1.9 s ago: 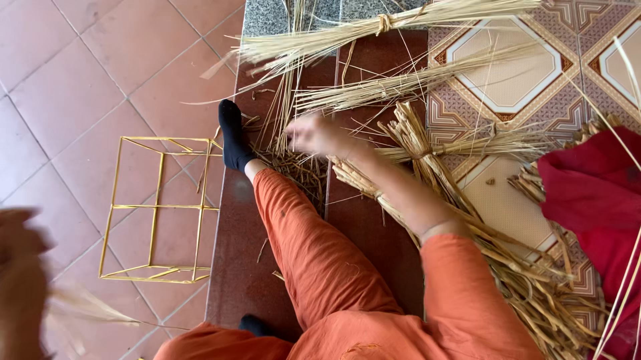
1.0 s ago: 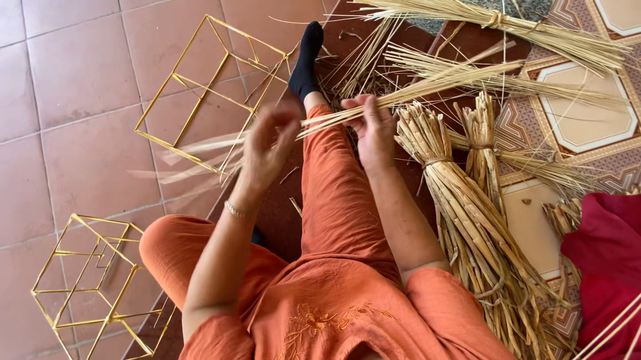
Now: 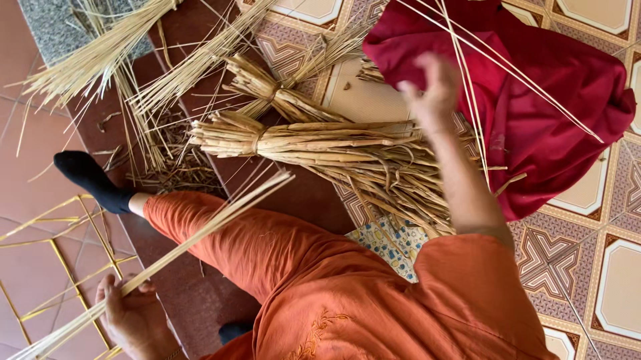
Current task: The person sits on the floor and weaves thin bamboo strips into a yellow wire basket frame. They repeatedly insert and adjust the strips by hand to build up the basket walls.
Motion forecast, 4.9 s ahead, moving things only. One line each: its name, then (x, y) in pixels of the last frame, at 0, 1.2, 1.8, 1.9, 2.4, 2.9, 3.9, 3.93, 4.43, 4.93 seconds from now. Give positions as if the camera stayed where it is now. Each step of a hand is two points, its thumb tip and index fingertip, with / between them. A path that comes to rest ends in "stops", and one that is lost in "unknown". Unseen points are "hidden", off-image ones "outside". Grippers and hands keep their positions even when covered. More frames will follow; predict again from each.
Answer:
handful of thin bamboo strips: (150, 272) (113, 354) outside outside (96, 353) (136, 289) (90, 309) (85, 310) (89, 303) (79, 292)
left hand: (111, 290)/(113, 282) (112, 338)/(105, 322) outside outside outside (137, 322)/(105, 339) (154, 318)/(155, 307) (154, 319)/(155, 307) (166, 311)/(166, 300) (162, 301)/(161, 290)
right hand: (398, 84)/(420, 65) (165, 181)/(145, 182) (153, 325)/(149, 321) (154, 316)/(151, 307) (189, 319)/(172, 317) (207, 282)/(198, 280) (224, 279)/(223, 271) (223, 279)/(223, 272) (223, 276)/(221, 273) (224, 276)/(216, 273)

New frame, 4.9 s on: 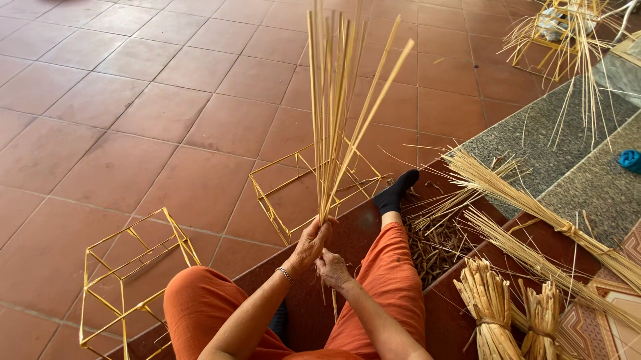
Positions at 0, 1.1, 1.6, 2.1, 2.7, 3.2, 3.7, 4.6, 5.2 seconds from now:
handful of thin bamboo strips: (329, 165) (383, 179) (377, 173) (316, 168) (264, 156) (317, 153) (310, 149) (273, 160) (314, 160)
large tied bundle of bamboo strips: (568, 229) (568, 229) (568, 229) (568, 229) (568, 229) (568, 229) (568, 229) (543, 201) (528, 232)
left hand: (329, 226)/(336, 224) (343, 241)/(347, 233) (344, 234)/(347, 234) (321, 196)/(327, 200) (279, 163)/(285, 159) (323, 163)/(329, 171) (318, 162)/(324, 168) (281, 172)/(286, 179) (329, 181)/(335, 186)
right hand: (315, 261)/(317, 253) outside unknown

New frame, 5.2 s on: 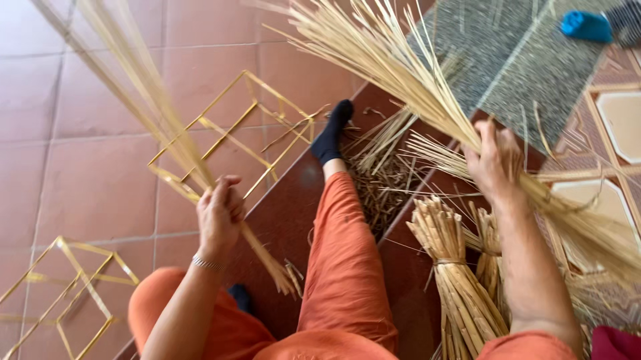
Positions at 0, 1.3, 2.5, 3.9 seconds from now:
handful of thin bamboo strips: (190, 160) (171, 208) (60, 269) (43, 262)
large tied bundle of bamboo strips: (491, 160) (420, 244) (531, 243) (544, 239)
left hand: (223, 180)/(236, 182) (191, 201)/(202, 201) (43, 256)/(51, 254) (23, 245)/(37, 244)
right hand: (465, 139)/(478, 134) (422, 207)/(430, 211) (534, 203)/(542, 205) (567, 196)/(579, 196)

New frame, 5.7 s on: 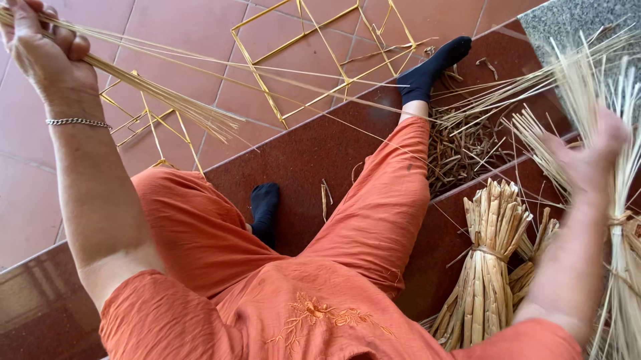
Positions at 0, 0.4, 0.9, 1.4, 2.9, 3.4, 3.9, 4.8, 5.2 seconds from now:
handful of thin bamboo strips: (70, 50) (78, 84) (85, 84) (92, 85) (254, 104) (243, 105) (243, 109) (214, 107) (148, 99)
left hand: (13, 5)/(35, 16) (7, 39)/(11, 73) unknown
right hand: (539, 137)/(590, 106) (322, 102)/(309, 100) (339, 184)/(331, 176) (364, 122)/(348, 123) (348, 155)/(323, 154) (339, 164)/(328, 162) (329, 178)/(334, 168) (354, 157)/(347, 158) (359, 119)/(368, 102)

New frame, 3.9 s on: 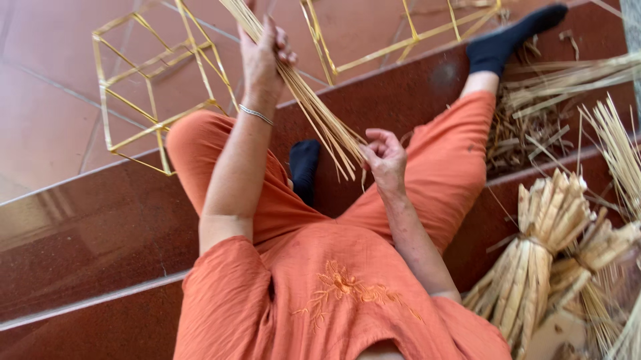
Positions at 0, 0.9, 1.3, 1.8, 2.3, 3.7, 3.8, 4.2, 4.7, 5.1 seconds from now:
handful of thin bamboo strips: (275, 58) (203, 51) outside outside (163, 30) (226, 128) (228, 129) (225, 113) (244, 99) (256, 128)
yellow wire basket frame: (401, 22) (401, 22) (401, 22) outside outside (423, 95) (415, 93) stops
flat dried fiber strand: (364, 178) (364, 178) (364, 178) (364, 178) (364, 178) (364, 178) (364, 178) (371, 185) (365, 186) (425, 164)
left hand: (265, 20)/(252, 4) (241, 45)/(258, 47) (184, 30)/(196, 32) (176, 35)/(192, 43) (102, 24)/(143, 20) (111, 91)/(139, 84) (123, 97)/(149, 98) (216, 175)/(220, 178) (252, 184)/(252, 192) (242, 177)/(225, 162)
right hand: (362, 147)/(369, 136) (391, 123)/(382, 123) (402, 79)/(416, 58) (389, 30)/(393, 43) (397, 73)/(396, 77) (402, 113)/(411, 112) (414, 120)/(421, 114) (359, 200)/(362, 189) (365, 185)/(366, 179) (430, 153)/(446, 145)

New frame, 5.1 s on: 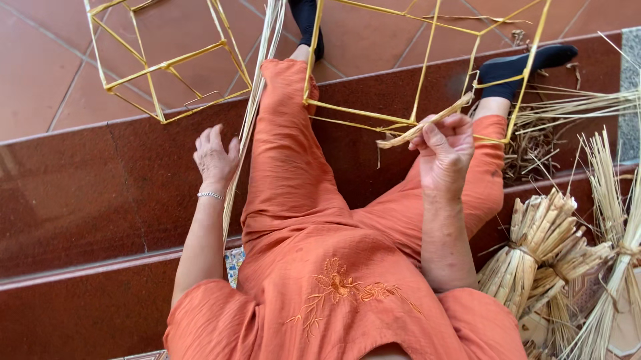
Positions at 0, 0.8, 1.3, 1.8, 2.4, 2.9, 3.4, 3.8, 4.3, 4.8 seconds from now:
yellow wire basket frame: (426, 55) (426, 55) (426, 55) (426, 55) (420, 65) (421, 65) (426, 63) (429, 68) (424, 64) (432, 67)
flat dried fiber strand: (429, 122) (421, 160) (422, 177) (377, 189) (337, 161) (338, 161) (338, 155) (351, 104) (362, 93) (336, 140)
left hand: (239, 141)/(222, 124) (312, 173)/(313, 173) (335, 169)/(333, 168) (289, 114)/(287, 112) (307, 107)/(304, 106) (310, 104)/(305, 108) (310, 117)/(315, 108) (319, 122)/(322, 117) (315, 125)/(319, 121) (312, 124)/(318, 107)
right hand: (430, 124)/(446, 117) (512, 150)/(509, 146) (493, 162)/(527, 154) (352, 150)/(348, 153) (323, 126)/(318, 125) (321, 126)/(316, 123) (320, 149)/(317, 141) (350, 104)/(363, 103) (331, 123)/(336, 123) (346, 149)/(337, 156)

